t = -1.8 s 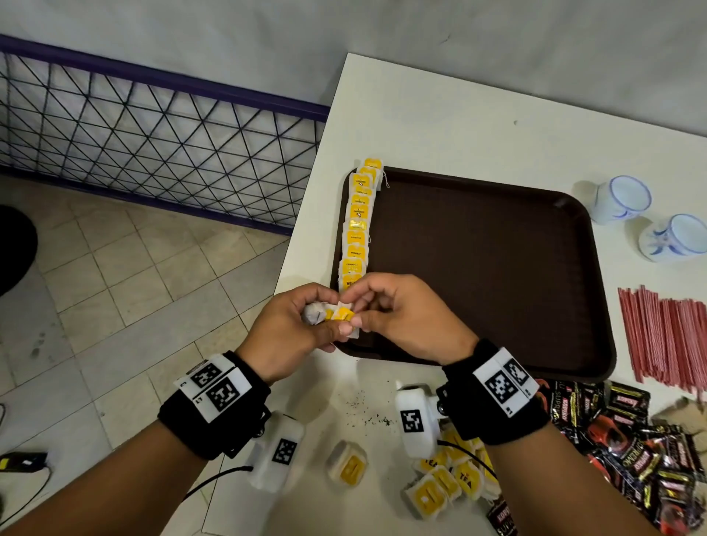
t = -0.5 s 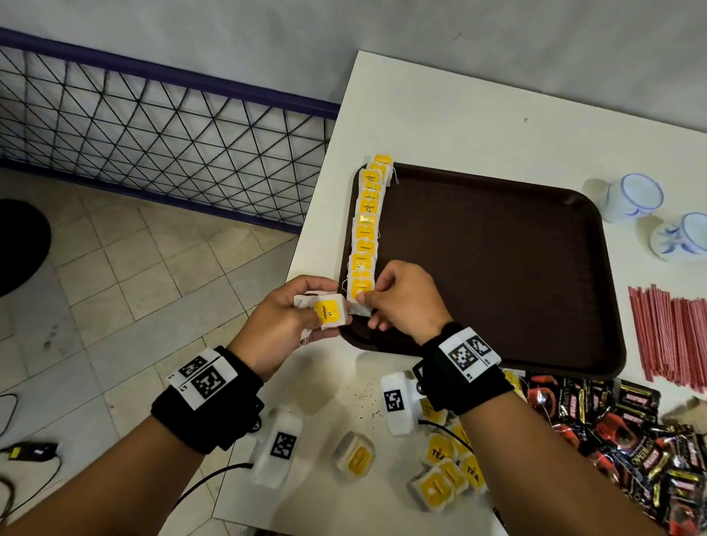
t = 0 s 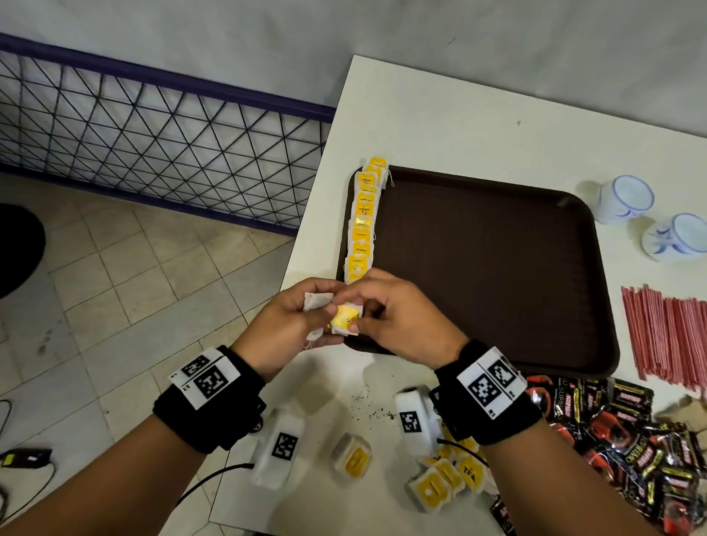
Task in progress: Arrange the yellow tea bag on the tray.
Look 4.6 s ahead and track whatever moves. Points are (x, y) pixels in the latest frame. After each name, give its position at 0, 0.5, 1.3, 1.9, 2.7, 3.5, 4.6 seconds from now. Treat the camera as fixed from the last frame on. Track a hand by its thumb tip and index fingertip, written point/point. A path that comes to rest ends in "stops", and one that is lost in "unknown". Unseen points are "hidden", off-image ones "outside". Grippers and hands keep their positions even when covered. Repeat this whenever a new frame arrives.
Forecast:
yellow-tagged tea bag: (346, 318) (361, 310) stops
yellow-tagged tea bag: hidden (330, 314) (325, 319) (340, 304) (375, 278) (384, 243) (396, 176)
yellow-tagged tea bag: (317, 301) (308, 299) (300, 301) (321, 287) (348, 269) (366, 230) (327, 211)
left hand: (333, 308)/(345, 296) (322, 303)/(337, 297) (314, 304)/(329, 299) (347, 311)/(361, 283) (360, 274)/(378, 271) (375, 236)/(385, 237) (338, 216)/(350, 214)
right hand: (350, 325)/(334, 302) (373, 309)/(379, 304) (355, 312)/(367, 305) (348, 309)/(349, 297) (392, 278)/(390, 275) (402, 246)/(394, 246) (405, 171)/(406, 170)

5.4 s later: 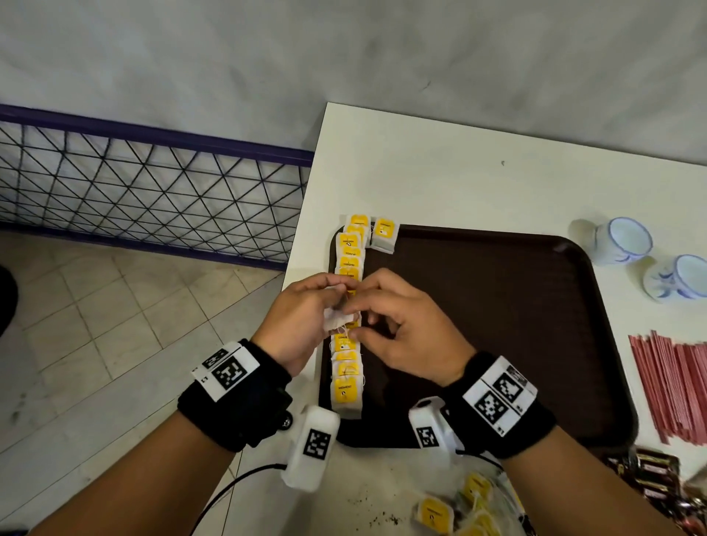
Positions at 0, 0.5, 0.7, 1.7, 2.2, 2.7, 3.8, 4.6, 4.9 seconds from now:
yellow-tagged tea bag: (338, 317) (393, 289) (404, 273) (379, 240) stops
bunch of yellow tea bags: (462, 517) (462, 517) (462, 517) (462, 517) (462, 517) (462, 517) (464, 501) (421, 490) (399, 469)
yellow-tagged tea bag: hidden hidden hidden hidden (477, 494) (477, 494) (534, 491) (460, 460) (437, 430)
left hand: (341, 292)/(359, 286) (332, 303)/(342, 300) (321, 398)/(334, 389) (314, 492)/(327, 481) (314, 510)/(326, 497) outside outside/(499, 488) (468, 516)/(463, 432) (435, 474)/(440, 423)
right hand: (353, 330)/(344, 311) (401, 288)/(405, 283) (412, 263)/(413, 260) (393, 236)/(388, 234) (412, 247)/(413, 245) (493, 523)/(497, 503) (544, 522)/(548, 524) (472, 465)/(471, 464) (448, 433)/(448, 435)

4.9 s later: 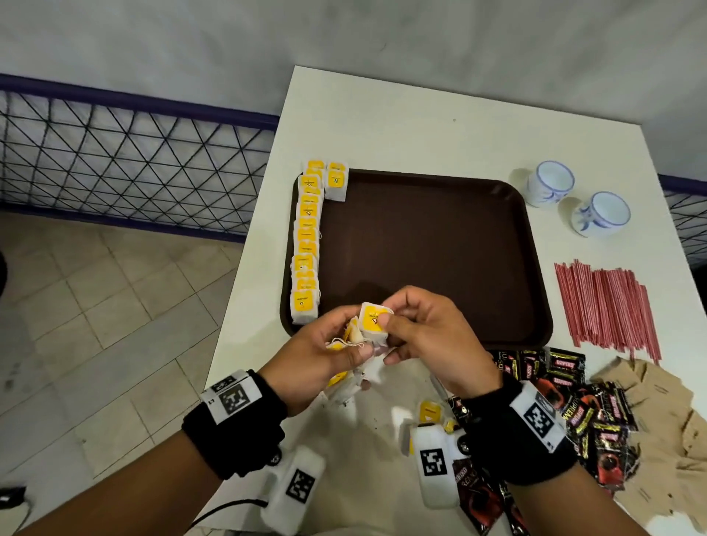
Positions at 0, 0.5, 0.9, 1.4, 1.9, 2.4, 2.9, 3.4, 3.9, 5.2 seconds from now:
bunch of yellow tea bags: (345, 356) (324, 327) (300, 298) (276, 293) (278, 292) (296, 278) (289, 273) (281, 277) (280, 277) (285, 272)
yellow-tagged tea bag: (374, 320) (362, 290) (381, 237) (334, 189) (334, 185) (323, 172) stops
yellow-tagged tea bag: hidden hidden (308, 266) (277, 262) (280, 258) (313, 246) (339, 213) (332, 197) (330, 192) (316, 178)
left hand: (369, 349)/(376, 313) (347, 318)/(357, 295) (315, 311)/(326, 283) (289, 309)/(299, 278) (294, 306)/(301, 275) (318, 286)/(327, 264) (309, 277)/(316, 253) (302, 283)/(308, 257) (299, 284)/(306, 259) (307, 259)/(307, 236)
right hand: (380, 318)/(381, 320) (367, 284)/(367, 284) (389, 233)/(388, 233) (342, 185)/(343, 181) (342, 182)/(347, 180) (328, 254)/(322, 251) (348, 215)/(349, 212) (342, 198)/(344, 195) (348, 187)/(345, 190) (314, 235)/(318, 235)

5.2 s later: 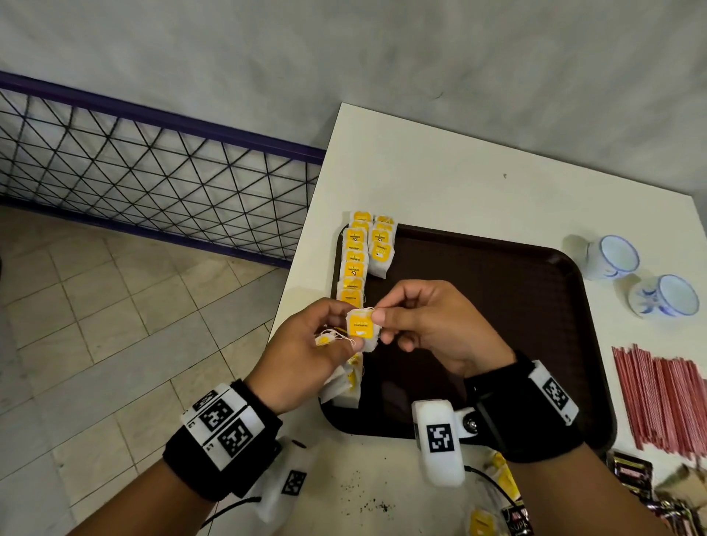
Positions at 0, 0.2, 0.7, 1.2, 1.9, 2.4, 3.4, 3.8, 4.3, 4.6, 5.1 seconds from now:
bunch of yellow tea bags: (334, 354) (330, 349) (312, 336) (305, 346) (309, 349) (319, 344) (321, 348) (323, 347) (335, 330) (339, 331) (336, 320)
yellow-tagged tea bag: (361, 326) (361, 314) (375, 297) (385, 273) (380, 261) (379, 256) (379, 256) hidden hidden hidden hidden
yellow-tagged tea bag: hidden hidden (342, 302) (330, 312) (336, 317) (346, 304) (377, 269) stops
yellow-tagged tea bag: hidden hidden hidden hidden hidden hidden hidden hidden (341, 338) (347, 338) (356, 335)
yellow-tagged tea bag: hidden hidden hidden hidden hidden hidden hidden hidden (333, 317) (334, 325) (346, 311)
left hand: (359, 339)/(361, 313) (357, 330)/(354, 316) (331, 305)/(331, 300) (319, 311)/(320, 306) (325, 320)/(328, 315) (336, 308)/(339, 308) (333, 309)/(341, 308) (330, 297)/(340, 308) (338, 279)/(367, 300) (341, 303)/(359, 301) (347, 314)/(355, 296)
right hand: (372, 317)/(375, 315) (372, 305)/(377, 304) (385, 291)/(392, 293) (391, 260)/(393, 262) (389, 256)/(389, 256) (358, 302)/(355, 294) (378, 271)/(389, 269) (362, 287)/(371, 281) (341, 350)/(349, 325) (352, 342)/(336, 307) (361, 332)/(357, 323)

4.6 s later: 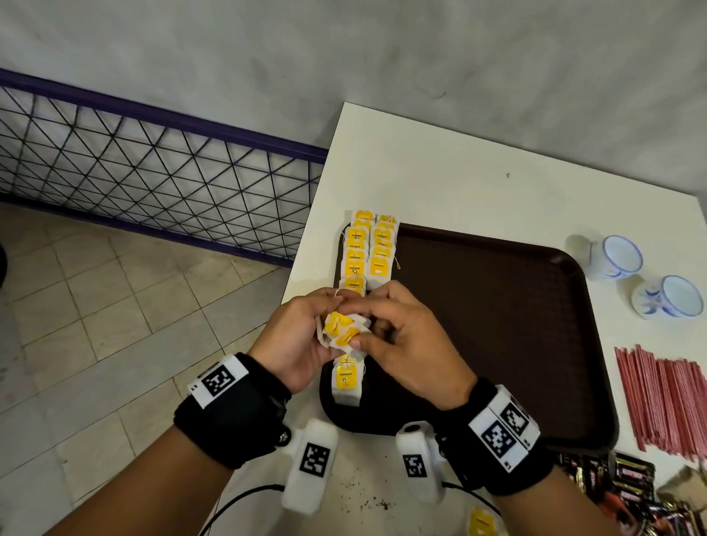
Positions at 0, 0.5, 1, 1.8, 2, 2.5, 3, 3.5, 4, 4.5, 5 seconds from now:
bunch of yellow tea bags: (340, 329) (338, 319) (333, 314) (338, 314) (340, 314) (339, 319) (337, 324) (338, 320) (331, 324) (331, 327) (325, 327)
yellow-tagged tea bag: (348, 336) (357, 333) (384, 293) (378, 282) (379, 275) (379, 275) (379, 275) hidden hidden hidden hidden
yellow-tagged tea bag: (336, 323) (348, 309) (338, 311) (350, 310) (357, 308) (391, 304) (378, 293) stops
yellow-tagged tea bag: hidden hidden hidden hidden hidden hidden (348, 326) (354, 318) (366, 315) (366, 318) (395, 295)
left hand: (342, 302)/(360, 299) (348, 312)/(357, 294) (339, 308)/(342, 294) (346, 308)/(344, 300) (355, 307)/(352, 303) (342, 315)/(344, 305) (342, 320)/(344, 311) (331, 312)/(343, 297) (334, 308)/(347, 295) (335, 314)/(354, 300) (326, 317)/(345, 302)
right hand: (354, 340)/(338, 305) (363, 330)/(359, 321) (388, 292)/(389, 290) (376, 274)/(389, 266) (359, 314)/(359, 302) (393, 310)/(399, 303) (383, 300)/(394, 292) (363, 305)/(366, 291) (369, 328)/(363, 311) (389, 324)/(368, 302) (405, 295)/(406, 292)

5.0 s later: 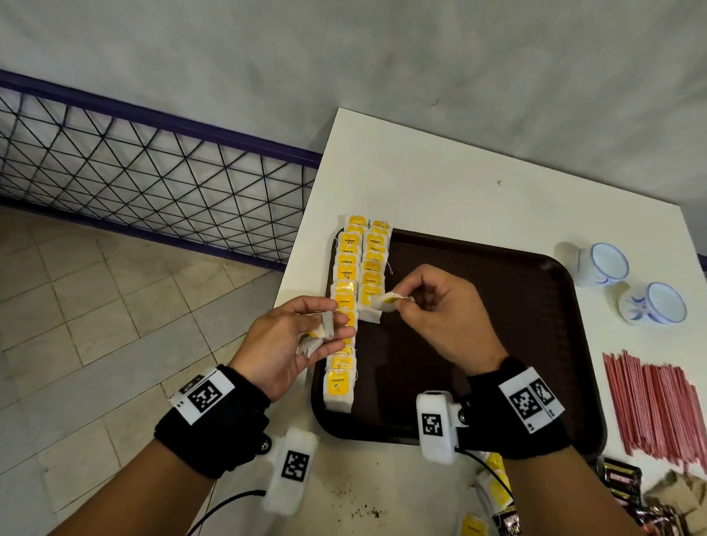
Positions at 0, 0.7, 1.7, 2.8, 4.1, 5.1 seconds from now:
bunch of yellow tea bags: (317, 333) (317, 335) (323, 335) (319, 318) hidden hidden
yellow-tagged tea bag: (388, 301) (368, 317) hidden hidden hidden hidden
yellow-tagged tea bag: (325, 325) (324, 328) (336, 316) (363, 323) hidden (370, 315)
yellow-tagged tea bag: hidden hidden (322, 342) (318, 318) (322, 337) (375, 336)
left hand: (319, 323)/(338, 307) (317, 327)/(337, 311) (327, 334)/(354, 305) (350, 314)/(351, 314) (302, 278)/(349, 288) (324, 356)/(334, 350)
right hand: (397, 301)/(398, 298) (367, 306)/(373, 305) (331, 339)/(328, 299) (360, 327)/(360, 320) (341, 322)/(354, 313) (381, 332)/(382, 328)

